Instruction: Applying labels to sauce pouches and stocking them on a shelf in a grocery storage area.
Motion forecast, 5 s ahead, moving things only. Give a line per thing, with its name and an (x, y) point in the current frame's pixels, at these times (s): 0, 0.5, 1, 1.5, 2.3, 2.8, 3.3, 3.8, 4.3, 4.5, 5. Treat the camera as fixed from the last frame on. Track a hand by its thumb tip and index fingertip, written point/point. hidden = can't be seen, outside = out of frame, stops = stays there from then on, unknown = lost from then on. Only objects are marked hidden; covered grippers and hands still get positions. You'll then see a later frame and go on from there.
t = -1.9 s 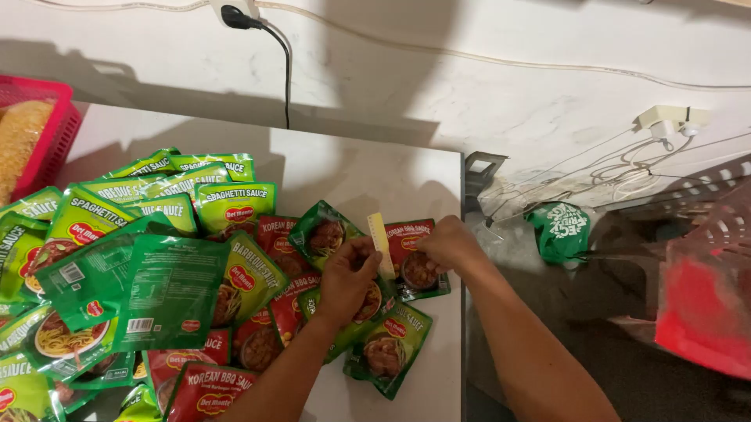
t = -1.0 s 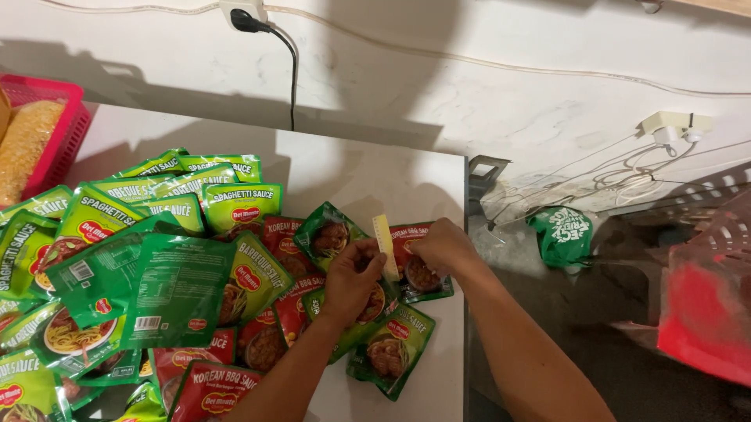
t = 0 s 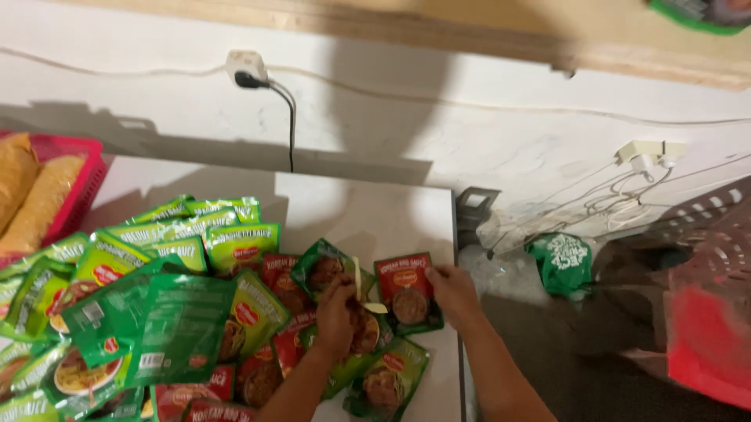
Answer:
yellow label strip: (359, 287) (360, 274) (403, 221) outside (492, 12) (511, 13) (511, 17) (510, 20) (512, 21) (515, 14) (368, 231)
red Korean BBQ sauce pouch: (407, 293) (423, 292) (484, 224) outside outside outside outside outside outside outside outside
left hand: (349, 287)/(357, 281) (381, 274)/(384, 262) (434, 214)/(430, 211) outside (512, 50)/(483, 20) (526, 49)/(497, 17) (519, 58)/(501, 8) (515, 61)/(498, 13) (517, 63)/(499, 14) (520, 62)/(501, 10) (381, 236)/(396, 251)
right hand: (428, 268)/(430, 273) (455, 275)/(452, 275) (539, 213)/(529, 205) (651, 10)/outside (535, 138)/(552, 100) (537, 142)/(553, 102) (575, 138)/(610, 97) (573, 141)/(611, 97) (571, 142)/(613, 95) (572, 146)/(615, 97) (438, 273)/(444, 244)

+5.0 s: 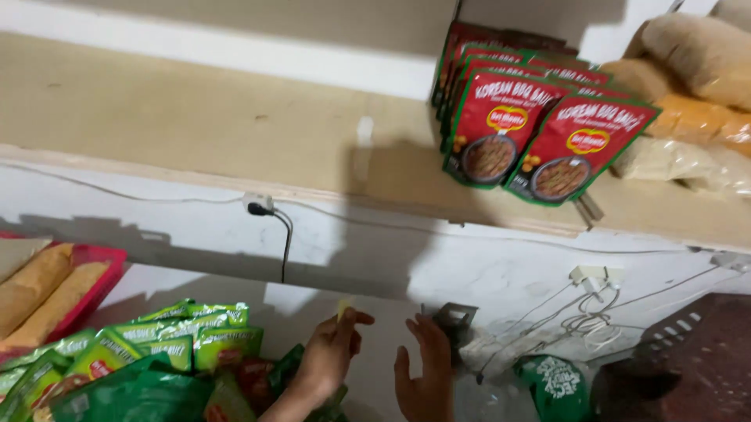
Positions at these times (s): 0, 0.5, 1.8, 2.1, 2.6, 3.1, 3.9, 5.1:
yellow label strip: (344, 308) (300, 367) hidden (264, 294) (343, 345) (354, 355) (375, 374) (350, 374)
red Korean BBQ sauce pouch: (252, 381) (252, 381) (278, 348) (274, 300) (351, 378) (358, 381) (344, 363) (344, 363)
green barbeque sauce pouch: (287, 369) (287, 369) (312, 365) (302, 367) (293, 364) stops
left hand: (354, 313)/(368, 328) (305, 386)/(295, 379) (258, 331)/(259, 329) (262, 304)/(263, 300) (348, 355)/(352, 352) (328, 348)/(348, 344) (366, 379)/(371, 371) (345, 400)/(349, 400)
right hand: (403, 349)/(409, 322) (373, 405)/(371, 400) (339, 401)/(337, 377) (322, 408)/(322, 378) (396, 368)/(388, 362) (376, 371)/(387, 357) (385, 398)/(388, 384) (389, 388)/(385, 385)

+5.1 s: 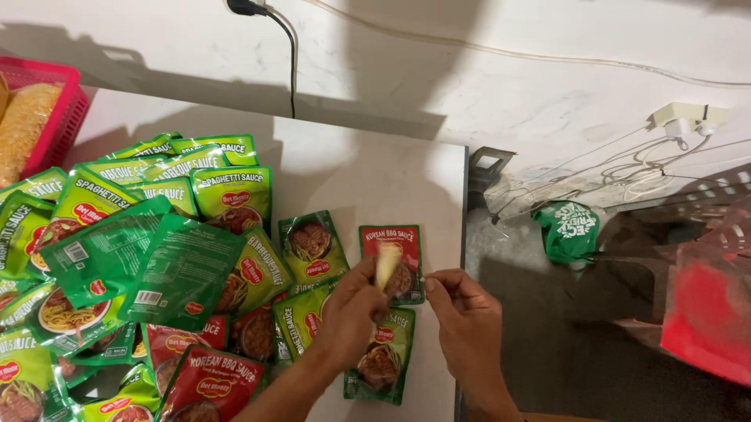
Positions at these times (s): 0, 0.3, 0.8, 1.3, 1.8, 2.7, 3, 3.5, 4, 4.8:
yellow label strip: (386, 267) (401, 297) (378, 279) (379, 283) (385, 288) (372, 282) (374, 285) (378, 285) (378, 290) (358, 261)
red Korean BBQ sauce pouch: (392, 263) (392, 263) (392, 263) (392, 263) (392, 263) (381, 262) (380, 263) (379, 263) (383, 268) (390, 281)
left hand: (381, 294)/(385, 295) (419, 300)/(414, 284) (412, 289)/(406, 281) (410, 290)/(408, 297) (415, 299)/(405, 307) (377, 290)/(372, 258) (375, 292)/(377, 260) (378, 294)/(381, 261) (379, 299)/(379, 267) (364, 265)/(363, 265)
right hand: (430, 283)/(425, 279) (429, 283)/(426, 279) (429, 299)/(417, 285) (420, 296)/(416, 287) (423, 297)/(422, 297) (403, 255)/(407, 266) (402, 252)/(399, 265) (402, 251)/(397, 267) (406, 252)/(411, 261) (419, 269)/(417, 271)

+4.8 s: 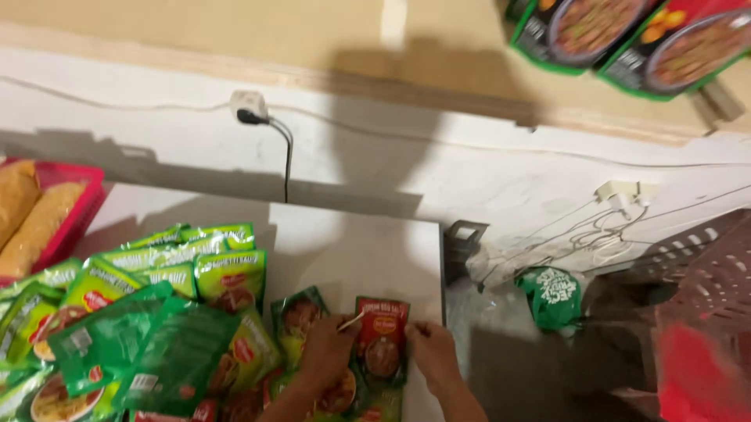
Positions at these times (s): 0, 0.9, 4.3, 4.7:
yellow label strip: (351, 321) (362, 221) outside hidden
red Korean BBQ sauce pouch: (381, 340) (429, 250) outside outside
left hand: (356, 324)/(355, 325) (387, 215)/(402, 219) (422, 9)/outside (415, 4)/outside
right hand: (409, 327)/(408, 328) (482, 234)/(471, 233) unknown

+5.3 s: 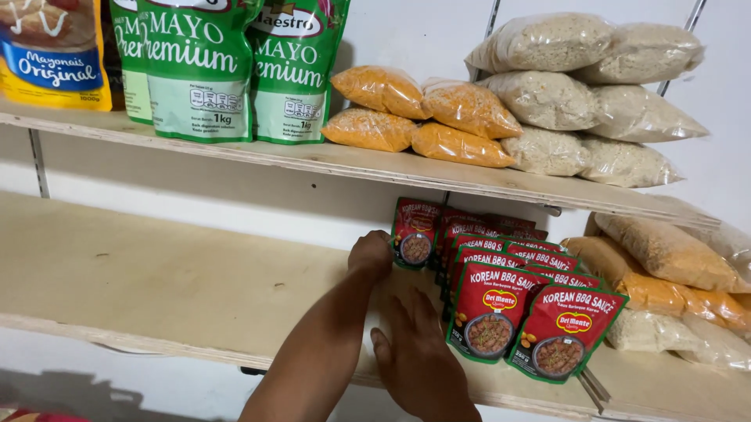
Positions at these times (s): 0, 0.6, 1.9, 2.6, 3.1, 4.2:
left hand: (390, 247)/(389, 243) (383, 245)/(383, 240) outside outside outside outside
right hand: (378, 337)/(391, 297) (376, 335)/(394, 301) outside outside outside outside

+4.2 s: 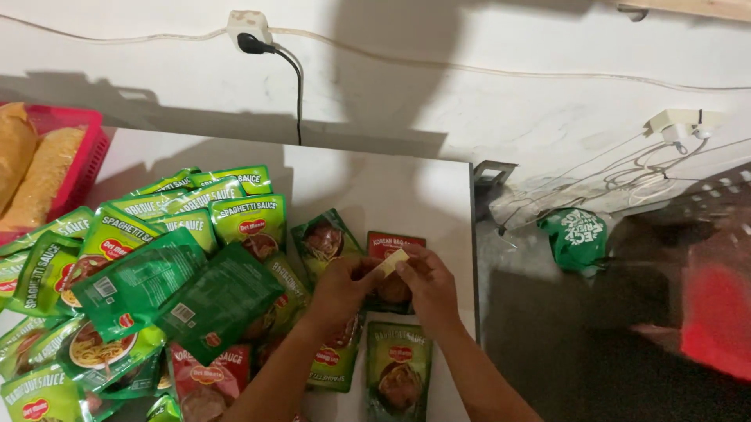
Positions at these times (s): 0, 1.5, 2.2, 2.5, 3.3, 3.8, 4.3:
yellow label strip: (392, 263) (355, 258) (360, 261) (358, 261) (360, 264) (365, 266) (360, 275)
left hand: (381, 271)/(382, 266) (369, 276)/(376, 280) (373, 281)/(377, 279) (372, 279)/(376, 277) (373, 281)/(376, 278) (375, 284)/(380, 280) (360, 280)/(368, 274)
right hand: (402, 265)/(401, 251) (382, 278)/(381, 270) (385, 278)/(383, 276) (382, 282)/(381, 276) (388, 277)/(385, 275) (387, 280)/(387, 277) (407, 267)/(405, 267)

